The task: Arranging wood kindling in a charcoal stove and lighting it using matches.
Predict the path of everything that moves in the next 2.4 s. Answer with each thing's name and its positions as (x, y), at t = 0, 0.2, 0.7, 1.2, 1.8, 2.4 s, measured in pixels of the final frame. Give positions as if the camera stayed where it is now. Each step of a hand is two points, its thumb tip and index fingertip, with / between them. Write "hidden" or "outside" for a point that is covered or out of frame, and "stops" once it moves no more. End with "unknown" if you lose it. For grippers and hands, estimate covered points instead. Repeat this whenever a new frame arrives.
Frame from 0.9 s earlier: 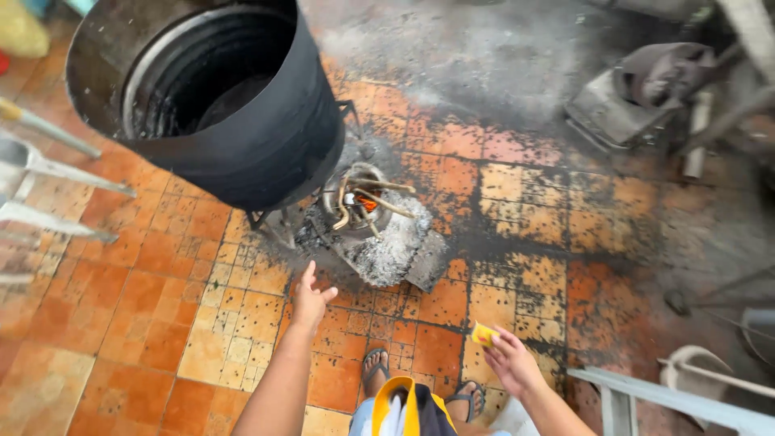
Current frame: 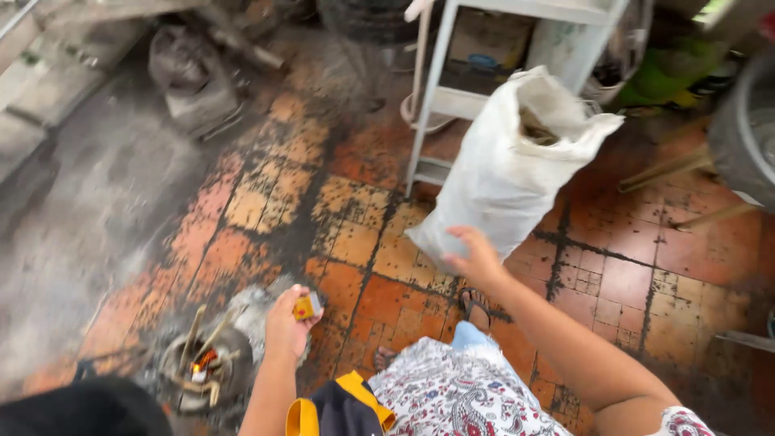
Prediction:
small yellow matchbox: (306, 306) (379, 272) (440, 276) (442, 281) (411, 259) (269, 375)
long curved wooden stick: hidden hidden (543, 142) (537, 147) (542, 68) (263, 289)
left hand: (301, 287)/(306, 293) (378, 241)/(382, 260) (436, 245)/(438, 250) (431, 251)/(437, 256) (401, 229)/(398, 225) (255, 346)/(240, 341)
right hand: (443, 256)/(446, 228) (540, 182)/(544, 157) (545, 193)/(522, 189) (505, 156)/(510, 160) (550, 63)/(545, 40) (269, 221)/(272, 224)

